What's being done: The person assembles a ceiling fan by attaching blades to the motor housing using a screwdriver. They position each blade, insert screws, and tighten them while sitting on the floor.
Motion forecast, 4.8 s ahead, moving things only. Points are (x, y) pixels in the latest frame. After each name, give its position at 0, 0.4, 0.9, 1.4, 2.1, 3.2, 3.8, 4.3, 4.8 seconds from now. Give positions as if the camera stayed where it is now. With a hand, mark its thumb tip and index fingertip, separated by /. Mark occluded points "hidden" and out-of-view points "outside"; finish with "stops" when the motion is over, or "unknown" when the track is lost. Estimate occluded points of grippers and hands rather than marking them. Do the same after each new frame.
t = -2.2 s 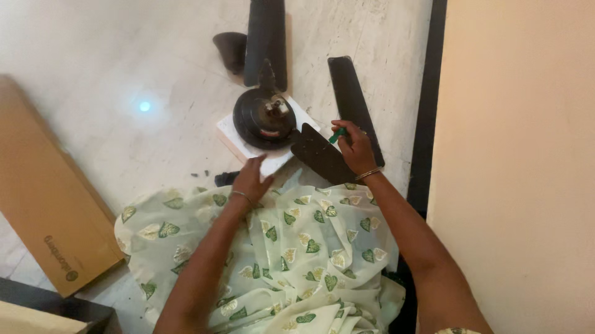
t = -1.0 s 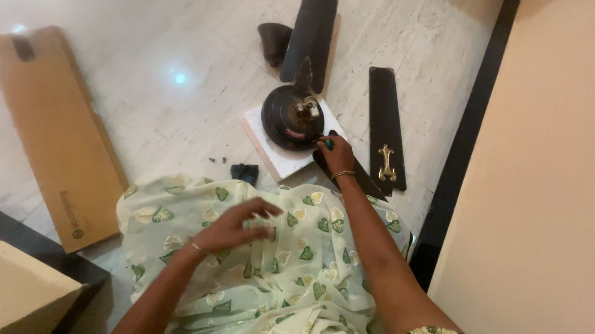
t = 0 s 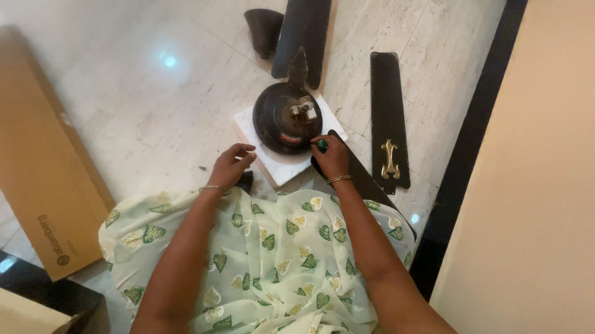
green-handled screwdriver: (322, 145) (322, 143) (319, 145) (323, 144) (323, 144) (222, 164) (345, 148) (327, 142) (328, 140)
left hand: (253, 156)/(252, 150) (252, 156)/(250, 149) (252, 156)/(250, 149) (251, 156)/(249, 149) (252, 157)/(249, 150) (269, 213)/(265, 203) (265, 186)/(261, 178) (264, 182)/(259, 174) (264, 181)/(259, 174)
right hand: (312, 144)/(315, 139) (310, 143)/(320, 135) (310, 144)/(318, 135) (309, 144)/(322, 133) (312, 145)/(323, 133) (222, 168)/(220, 162) (332, 145)/(336, 140) (318, 139)/(323, 136) (321, 140)/(323, 131)

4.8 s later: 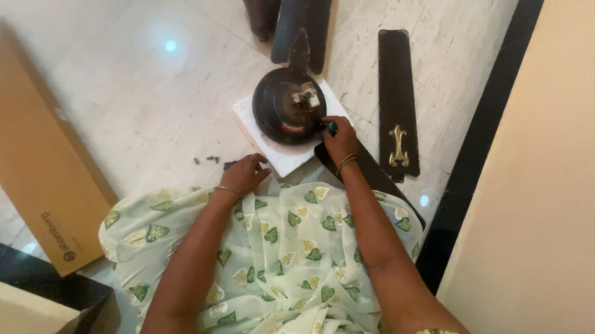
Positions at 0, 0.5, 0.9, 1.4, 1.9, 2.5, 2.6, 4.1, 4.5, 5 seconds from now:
green-handled screwdriver: (332, 127) (330, 125) (331, 125) (330, 127) (330, 127) (326, 132) (325, 134) (358, 157) hidden hidden
dark fan blade: (370, 171) (370, 171) (370, 171) (370, 171) (370, 171) (370, 171) (370, 171) (347, 168) (376, 174) (378, 170)
right hand: (324, 127)/(327, 117) (323, 125)/(334, 110) (322, 125)/(332, 109) (325, 128)/(329, 108) (321, 125)/(331, 108) (315, 132)/(322, 116) (313, 135)/(319, 119) (339, 166)/(362, 135) (344, 184)/(366, 137) (351, 184)/(373, 136)

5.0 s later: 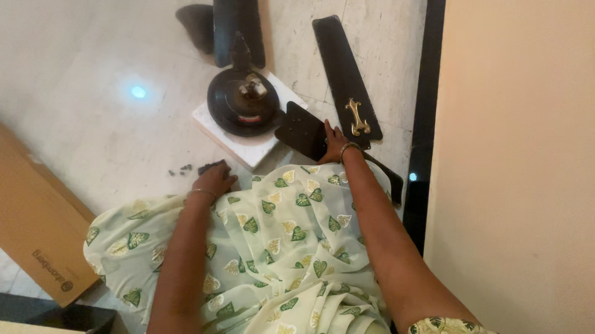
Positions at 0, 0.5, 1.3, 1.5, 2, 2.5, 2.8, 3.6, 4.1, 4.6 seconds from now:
green-handled screwdriver: hidden hidden hidden hidden hidden (289, 163) (360, 151) (391, 135) (359, 126) (328, 118)
dark fan blade: (324, 145) (324, 144) (325, 142) (328, 141) (331, 135) (305, 133) (278, 93) (354, 84) (350, 90) (345, 98)
white foam block: (249, 141) (249, 141) (249, 141) (249, 141) (249, 141) (249, 141) (249, 141) (249, 141) (249, 141) (250, 153)
left hand: (234, 177)/(228, 170) (235, 176)/(229, 170) (236, 176)/(230, 169) (236, 177)/(229, 170) (237, 145)/(251, 147) (262, 177)/(265, 176) (260, 138)/(265, 136) (214, 157)/(211, 145) (222, 155)/(216, 146) (229, 155)/(209, 146)
right hand: (317, 168)/(328, 119) (315, 168)/(325, 118) (316, 167)/(329, 115) (317, 167)/(333, 111) (318, 170)/(297, 129) (297, 163)/(261, 162) (341, 143)/(340, 129) (378, 128)/(380, 132) (372, 140)/(374, 147) (316, 117)/(317, 112)

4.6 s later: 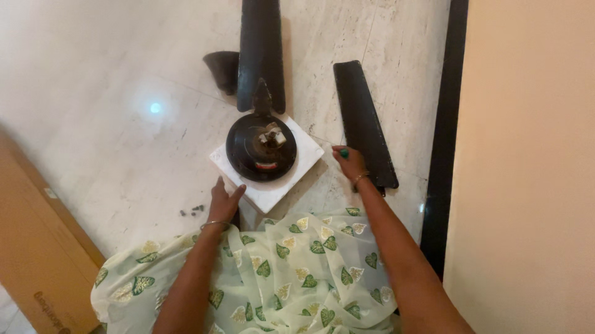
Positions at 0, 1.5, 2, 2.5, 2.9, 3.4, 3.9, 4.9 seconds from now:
green-handled screwdriver: (344, 153) (302, 198) (301, 204) (312, 178) (307, 148) (301, 149) (282, 143) hidden
black fan motor housing with blade: (261, 148) (254, 161) stops
white foam block: (265, 185) (255, 199) (256, 202) stops
left hand: (245, 187)/(225, 176) (215, 204)/(203, 171) (214, 201)/(204, 165) (237, 214)/(207, 166) (241, 208)/(209, 164) (242, 203)/(208, 163) stops
right hand: (332, 152)/(333, 147) (297, 203)/(302, 191) (306, 186)/(309, 190) (306, 183)/(316, 170) (305, 151)/(305, 142) (300, 151)/(300, 144) (280, 144)/(282, 143) (293, 151)/(283, 142)

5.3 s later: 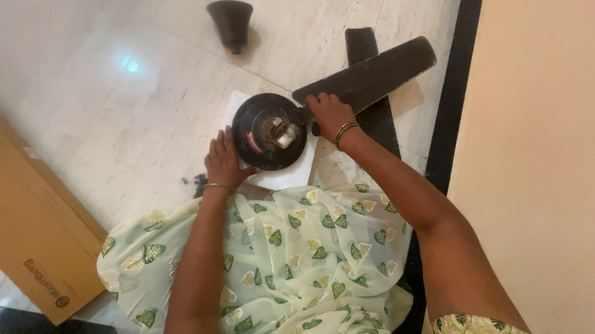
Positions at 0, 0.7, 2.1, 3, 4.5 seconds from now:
right hand: (319, 125)/(312, 104) (319, 118)/(320, 113) (317, 119)/(311, 104) (314, 119)/(316, 106) (312, 107)/(315, 102)

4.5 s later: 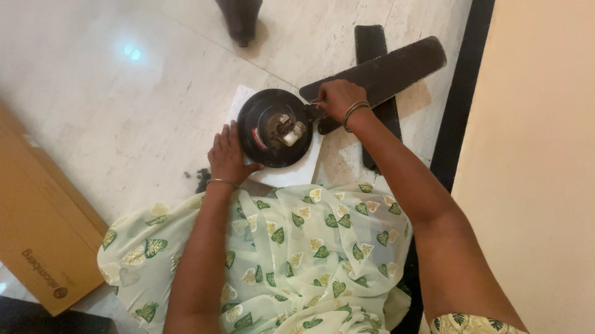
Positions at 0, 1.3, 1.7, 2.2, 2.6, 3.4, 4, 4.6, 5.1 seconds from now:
green-handled screwdriver: (318, 103) (317, 106) (317, 105) hidden hidden (327, 97) stops
right hand: (318, 105)/(322, 100) (317, 106)/(325, 104) (313, 104)/(319, 106) (310, 114)/(316, 114) (313, 113)/(314, 100) (313, 98)/(334, 82) (325, 90)/(343, 72) (330, 89)/(341, 81) (328, 89)/(339, 80)

